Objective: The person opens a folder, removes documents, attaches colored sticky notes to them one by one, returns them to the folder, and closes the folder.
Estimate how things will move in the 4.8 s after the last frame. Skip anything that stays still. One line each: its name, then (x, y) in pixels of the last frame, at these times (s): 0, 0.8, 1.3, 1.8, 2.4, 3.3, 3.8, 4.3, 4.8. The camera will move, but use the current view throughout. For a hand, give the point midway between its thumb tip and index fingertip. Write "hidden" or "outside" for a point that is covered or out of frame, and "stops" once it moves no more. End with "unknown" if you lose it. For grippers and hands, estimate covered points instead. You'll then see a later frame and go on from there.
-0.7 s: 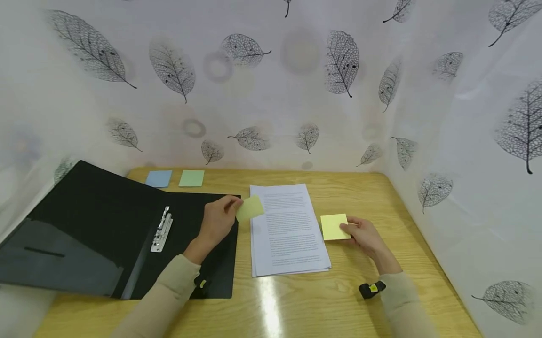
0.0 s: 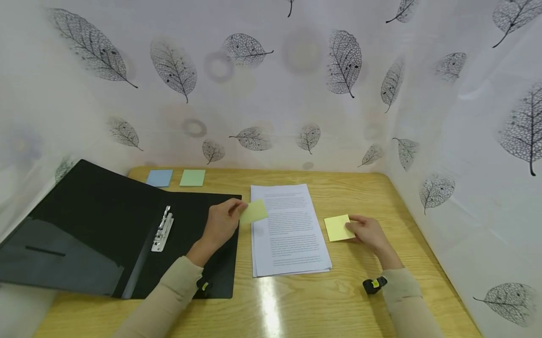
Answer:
single yellow sticky note: (253, 212) (266, 215) (273, 219) (277, 231) (273, 225) stops
left hand: (246, 206) (260, 210) (268, 216) (272, 223) (262, 215) (266, 226) stops
right hand: (348, 221) (311, 216) (280, 219) (278, 219) (273, 215) (272, 218) (274, 217) (276, 226) (272, 225)

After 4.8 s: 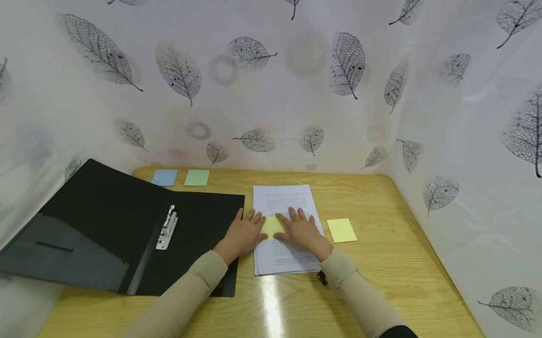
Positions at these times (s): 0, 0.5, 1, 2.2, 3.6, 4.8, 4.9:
green sticky note pad: (196, 177) (196, 177) (196, 177) (200, 177) (260, 203) (269, 226) (269, 227)
left hand: (265, 227) (264, 226) (226, 188) (205, 187) (258, 208) (264, 223) (264, 222)

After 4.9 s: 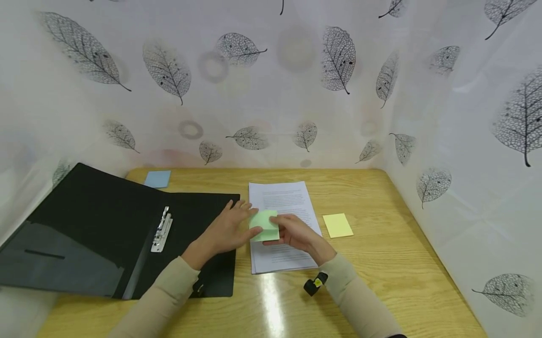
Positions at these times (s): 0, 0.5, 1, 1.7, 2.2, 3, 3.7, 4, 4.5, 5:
green sticky note pad: (264, 225) (260, 230) (259, 242) (273, 246) (337, 221) (362, 220) stops
single green sticky note: hidden (261, 216) (257, 218) (251, 205) (250, 207) (249, 208) (260, 209) (263, 209) (265, 211) (271, 218)
left hand: (259, 221) (254, 212) (251, 207) (243, 200) (243, 201) (242, 203) (254, 203) (257, 203) (259, 206) (263, 205)
right hand: (264, 220) (264, 223) (259, 240) (276, 248) (340, 218) (370, 217) (340, 210) (306, 212) (278, 217) (281, 214)

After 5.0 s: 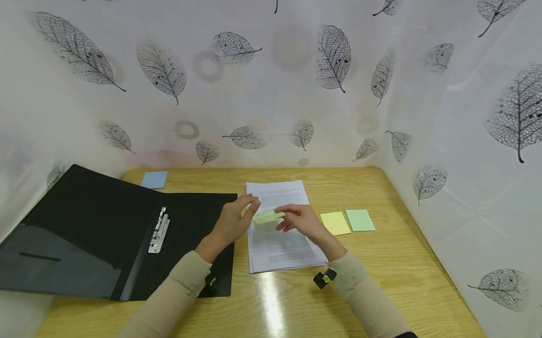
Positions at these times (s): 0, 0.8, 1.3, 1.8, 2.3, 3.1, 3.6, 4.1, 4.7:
single green sticky note: (268, 217) (287, 224) (295, 221) (296, 226) (296, 228) (294, 230) (289, 232) (291, 229) (290, 227)
left hand: (260, 204) (276, 215) (283, 219) (285, 229) (285, 230) (285, 232) (285, 233) (285, 231) (282, 228)
right hand: (278, 213) (291, 209) (298, 212) (300, 216) (300, 218) (301, 223) (293, 230) (296, 228) (297, 225)

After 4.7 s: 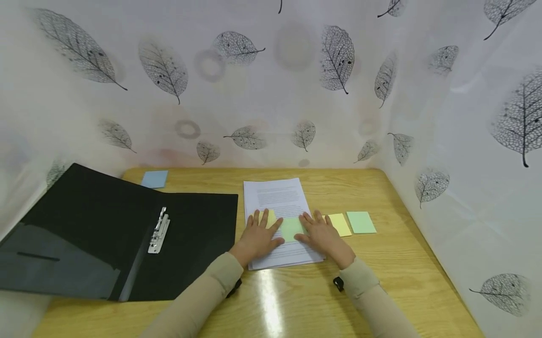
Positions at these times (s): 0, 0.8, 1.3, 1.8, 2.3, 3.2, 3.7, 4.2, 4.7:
left hand: (283, 230) (287, 250) (275, 235) (245, 212) (208, 214) (179, 239) (177, 241) (158, 231) (159, 195)
right hand: (298, 226) (299, 226) (317, 205) (306, 228) (303, 234) stops

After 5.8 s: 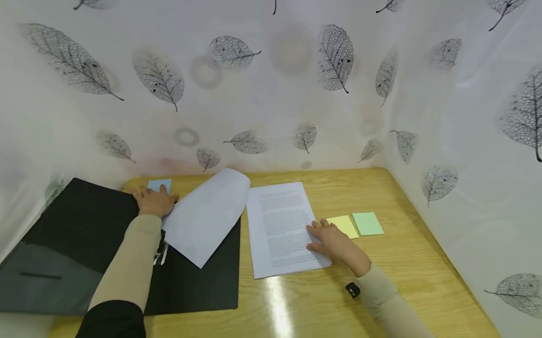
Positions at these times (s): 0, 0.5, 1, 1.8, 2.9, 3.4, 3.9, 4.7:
blue sticky note pad: (159, 186) (165, 185) (174, 185) (177, 176) (248, 220) (261, 229) (265, 239) (263, 249)
left hand: (167, 190) (167, 190) (172, 191) (174, 181) (244, 226) (260, 234) (263, 242) (259, 232)
right hand: (307, 238) (307, 237) (308, 236) (307, 237) (261, 220) (268, 224) (271, 233) (270, 239)

